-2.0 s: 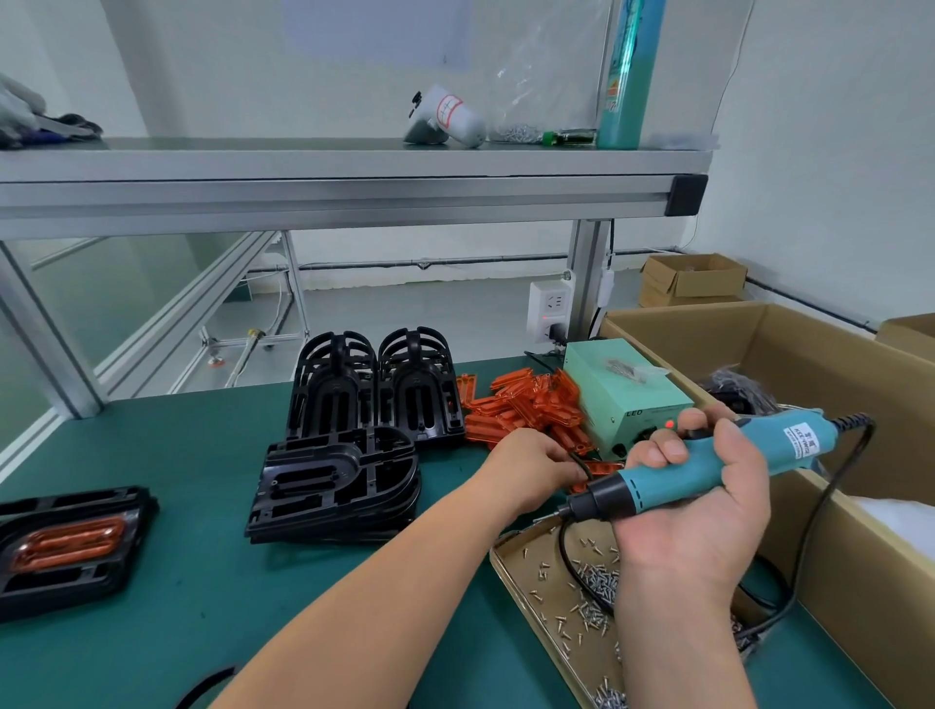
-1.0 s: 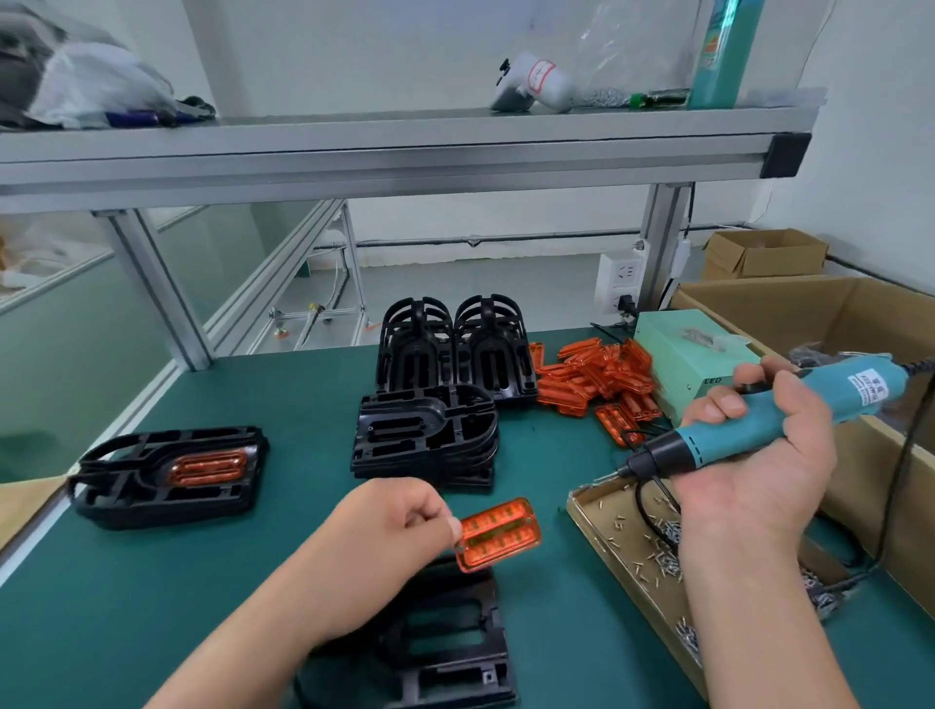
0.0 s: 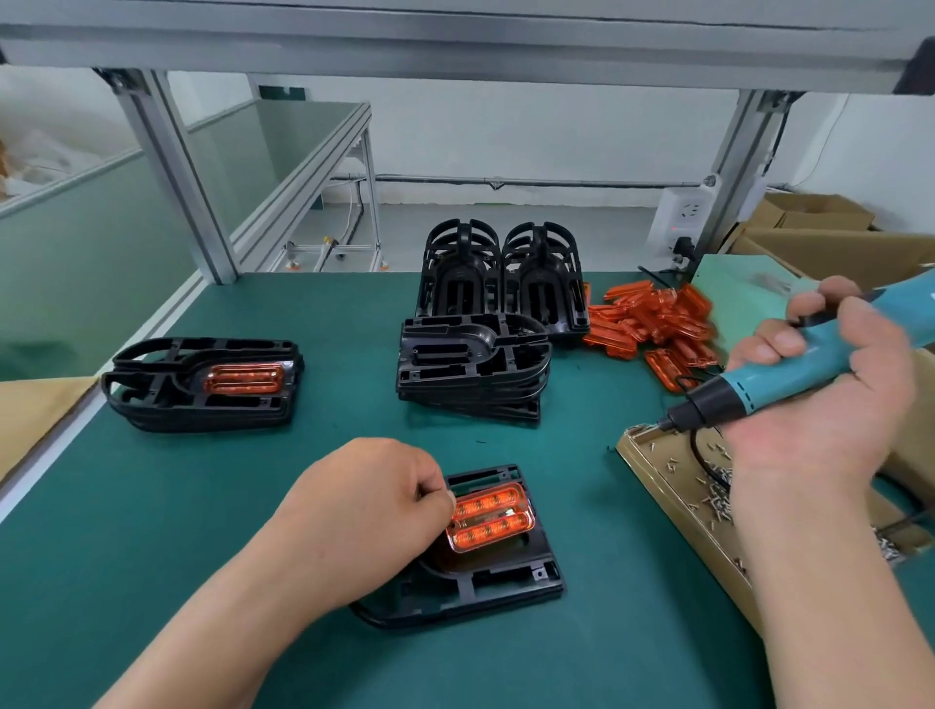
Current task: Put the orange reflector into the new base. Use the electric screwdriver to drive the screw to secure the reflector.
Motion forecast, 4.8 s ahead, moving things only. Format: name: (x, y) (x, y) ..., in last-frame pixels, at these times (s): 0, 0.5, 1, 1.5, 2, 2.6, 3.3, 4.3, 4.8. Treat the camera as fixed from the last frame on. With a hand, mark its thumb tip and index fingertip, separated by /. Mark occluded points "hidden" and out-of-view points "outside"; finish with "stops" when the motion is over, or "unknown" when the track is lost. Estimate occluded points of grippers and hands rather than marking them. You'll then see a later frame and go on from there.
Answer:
teal electric screwdriver: (811, 358) (811, 356) (814, 353) (812, 355) (740, 351) (713, 360) (707, 362) (714, 361) (717, 363)
black plastic base: (460, 558) (460, 558) (463, 562) (466, 576) (469, 574) (481, 568) stops
orange reflector: (489, 517) (492, 533) (503, 531) (517, 554) stops
left hand: (448, 486)/(435, 519) (448, 499)/(428, 521) (498, 514)/(505, 473) (506, 533)/(516, 511) (512, 546)/(531, 511) (422, 449)/(456, 415) (499, 468)/(526, 476) (512, 485)/(529, 499) (520, 515)/(535, 508)
right hand: (816, 312)/(816, 299) (817, 311)/(816, 300) (817, 311)/(813, 300) (814, 308)/(815, 294) (722, 319)/(718, 299) (694, 325)/(688, 308) (688, 326)/(680, 311) (697, 324)/(687, 310) (723, 318)/(705, 308)

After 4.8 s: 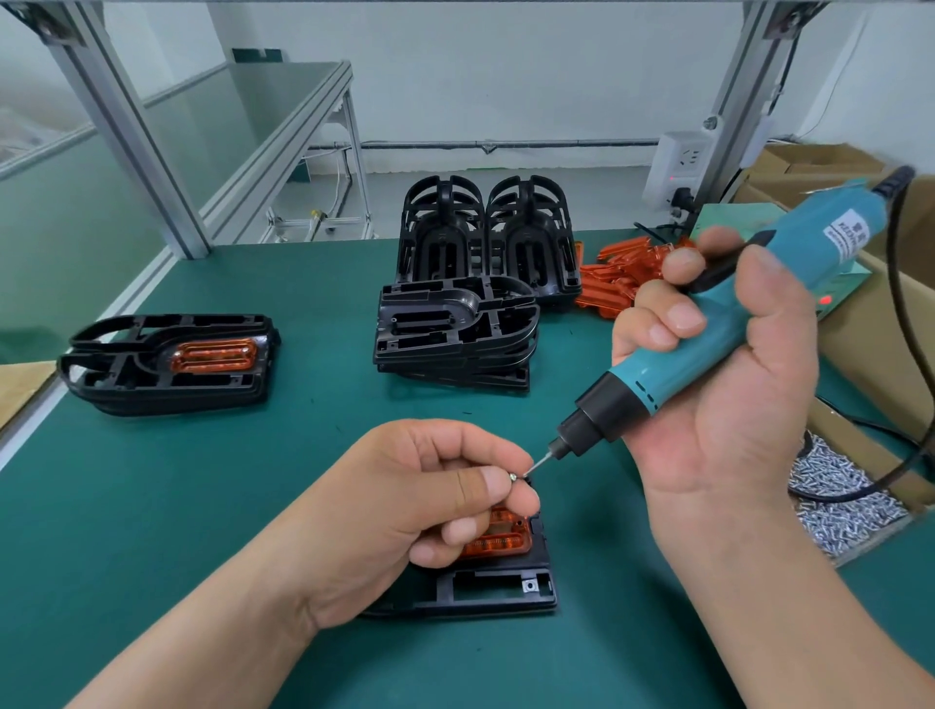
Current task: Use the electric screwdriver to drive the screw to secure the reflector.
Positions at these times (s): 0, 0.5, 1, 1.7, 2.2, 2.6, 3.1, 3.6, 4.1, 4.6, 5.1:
teal electric screwdriver: (716, 314) (714, 315) (698, 313) (686, 319) (650, 319) (634, 318) (604, 326) (600, 324) (584, 343) (659, 315) (658, 314)
small silver screw: (514, 478) (515, 481) (512, 481) (520, 491) (522, 517) (519, 520) stops
left hand: (501, 490)/(519, 481) (504, 494)/(519, 481) (505, 493)/(515, 476) (471, 442)/(473, 440) (496, 499)/(476, 447) (498, 495)/(475, 442) (495, 494)/(472, 447) (494, 492)/(472, 439) (489, 491)/(458, 453) (496, 492)/(471, 447) (418, 455)/(467, 426)
right hand: (723, 263)/(702, 252) (708, 263)/(691, 255) (684, 265)/(676, 258) (665, 276)/(658, 271) (608, 292)/(607, 278) (576, 310)/(570, 293) (513, 370)/(504, 321) (506, 373)/(502, 324) (483, 390)/(482, 342) (577, 340)/(536, 288) (627, 275)/(608, 263)

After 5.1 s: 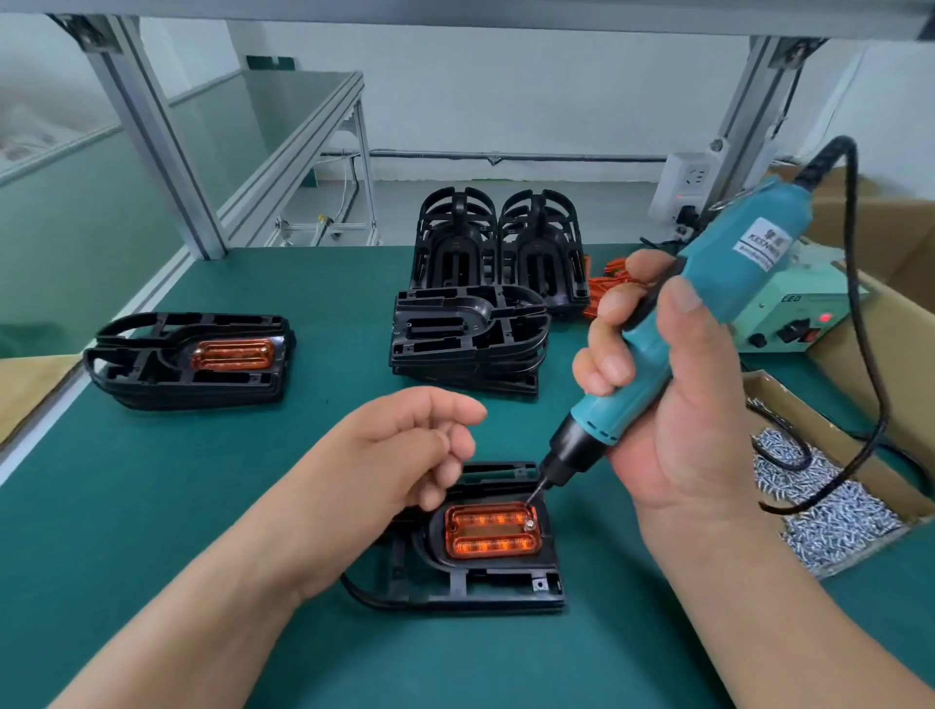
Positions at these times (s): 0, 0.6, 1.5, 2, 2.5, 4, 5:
teal electric screwdriver: (672, 325) (625, 361) (609, 367) (629, 366) (643, 363) (649, 358) (655, 355)
small silver screw: hidden hidden hidden (506, 503) (502, 486) (497, 480) (496, 475)
left hand: (437, 453)/(484, 426) (493, 445)/(498, 465) (497, 481)/(507, 477) (498, 495)/(525, 490) (490, 487)/(523, 477) (492, 483)/(521, 470) (488, 475)/(519, 464)
right hand: (644, 286)/(625, 275) (614, 303)/(581, 297) (599, 311)/(562, 310) (653, 299)/(615, 312) (673, 295)/(638, 313) (672, 292)/(643, 311) (682, 288)/(650, 304)

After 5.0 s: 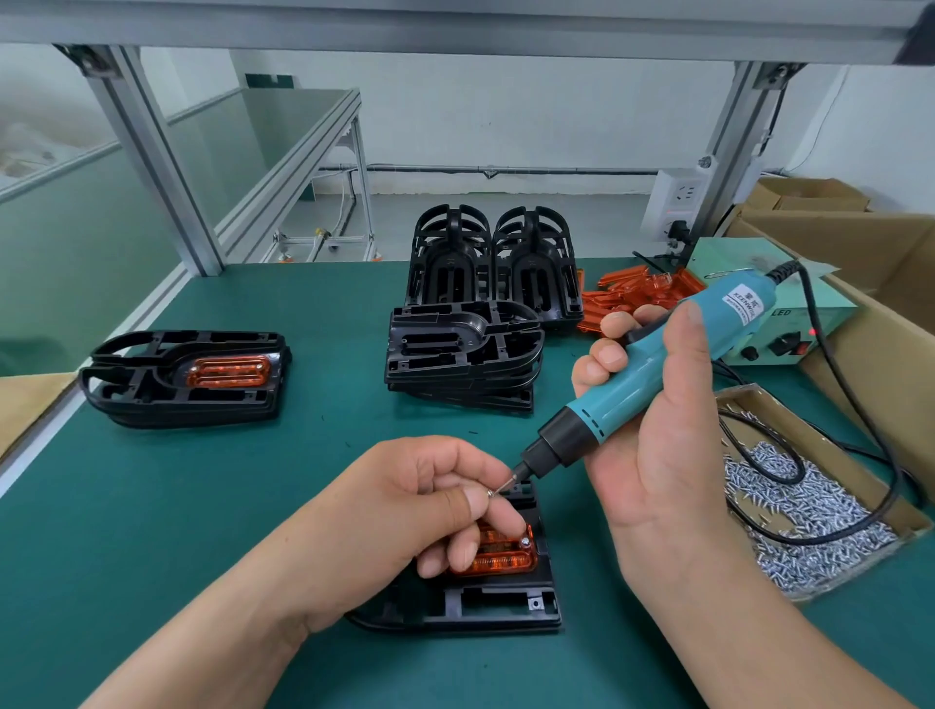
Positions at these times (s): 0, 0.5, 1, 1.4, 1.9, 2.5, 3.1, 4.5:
teal electric screwdriver: (646, 373) (643, 373) (646, 370) (645, 369) (663, 363) (656, 366) (654, 365) (584, 385)
small silver screw: (489, 494) (490, 496) (490, 495) (490, 493) (494, 499) (491, 488) (488, 492) (457, 540)
left hand: (481, 493)/(512, 482) (481, 493)/(509, 486) (483, 497)/(511, 482) (483, 495)/(514, 492) (488, 502)/(512, 487) (484, 492)/(507, 479) (482, 491)/(514, 485) (444, 501)/(428, 481)
right hand: (670, 306)/(639, 322) (664, 306)/(635, 324) (670, 306)/(640, 322) (673, 304)/(638, 318) (695, 298)/(658, 313) (680, 302)/(646, 312) (670, 302)/(643, 310) (568, 338)/(555, 341)

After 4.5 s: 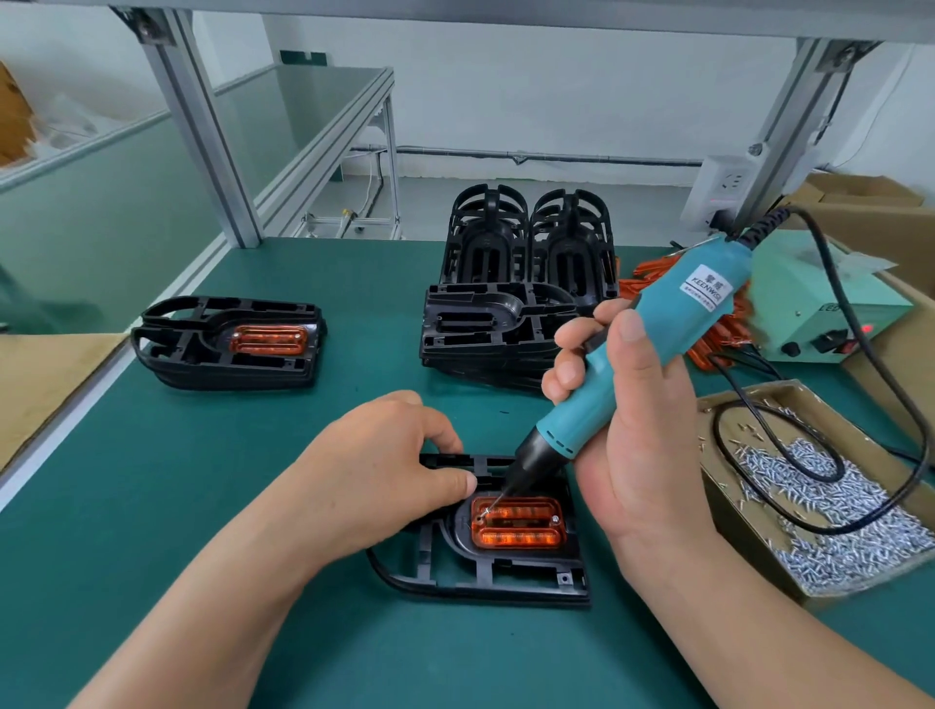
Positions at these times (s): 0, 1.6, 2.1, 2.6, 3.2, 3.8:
teal electric screwdriver: (628, 365) hidden hidden (606, 299) (676, 328) (672, 333)
black plastic base: (479, 531) (479, 538) (480, 538) (487, 538) (378, 489) (260, 406)
orange reflector: (517, 523) (517, 523) (517, 523) (517, 523) (412, 481) (293, 402)
left hand: (478, 473)/(460, 454) (462, 473)/(446, 463) (484, 468)/(468, 417) (480, 473)/(463, 461) (378, 425)/(396, 406) (254, 354)/(266, 348)

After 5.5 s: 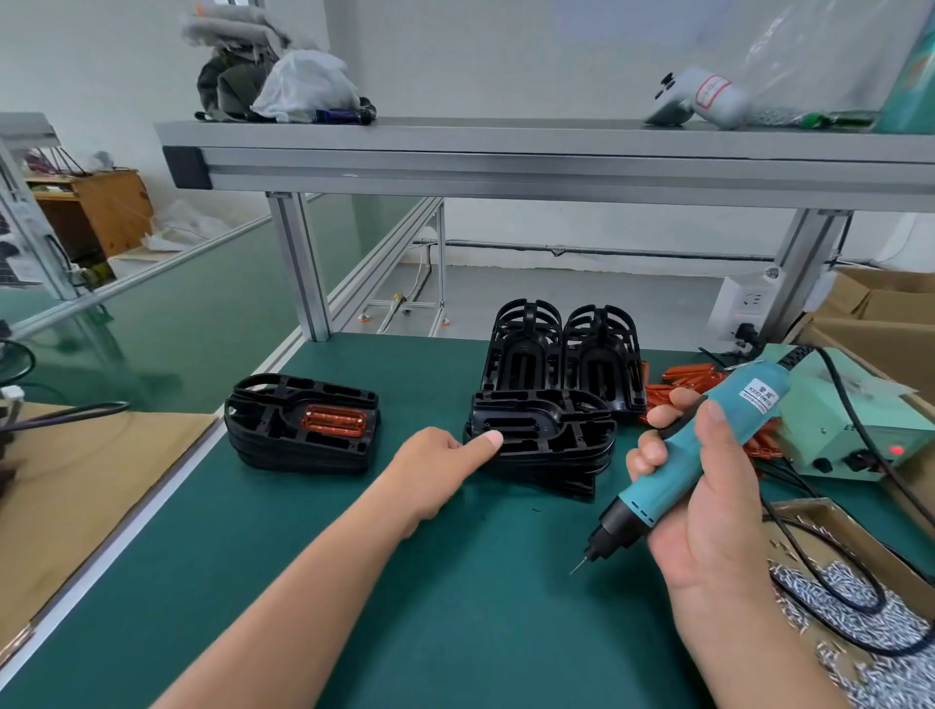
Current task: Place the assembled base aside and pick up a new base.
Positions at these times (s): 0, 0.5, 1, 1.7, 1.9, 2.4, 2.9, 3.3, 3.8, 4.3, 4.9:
teal electric screwdriver: (690, 456) (692, 456) (690, 456) (692, 456) (694, 456) (697, 455) (706, 463) (706, 461) (704, 462) (728, 453) (783, 454)
black plastic base: (541, 427) (550, 426) (550, 428) (555, 427) (559, 427) (562, 416) (514, 511) (517, 584) (515, 582) (474, 614) (518, 611)
left hand: (501, 430)/(452, 458) (490, 432)/(449, 464) (476, 435)/(471, 484) (497, 451)/(484, 418) (519, 455)/(521, 424) (510, 449)/(513, 430) (435, 517)/(450, 499) (431, 580)/(458, 565) (478, 516)/(378, 522) (509, 527)/(493, 514) (508, 559)/(496, 522)
right hand: (695, 401)/(677, 398) (698, 401)/(679, 398) (695, 404)/(676, 398) (695, 404)/(679, 400) (697, 402)/(679, 399) (703, 403)/(684, 399) (711, 413)/(694, 408) (711, 410)/(694, 406) (706, 410)/(689, 405) (739, 404)/(718, 399) (810, 404)/(786, 400)

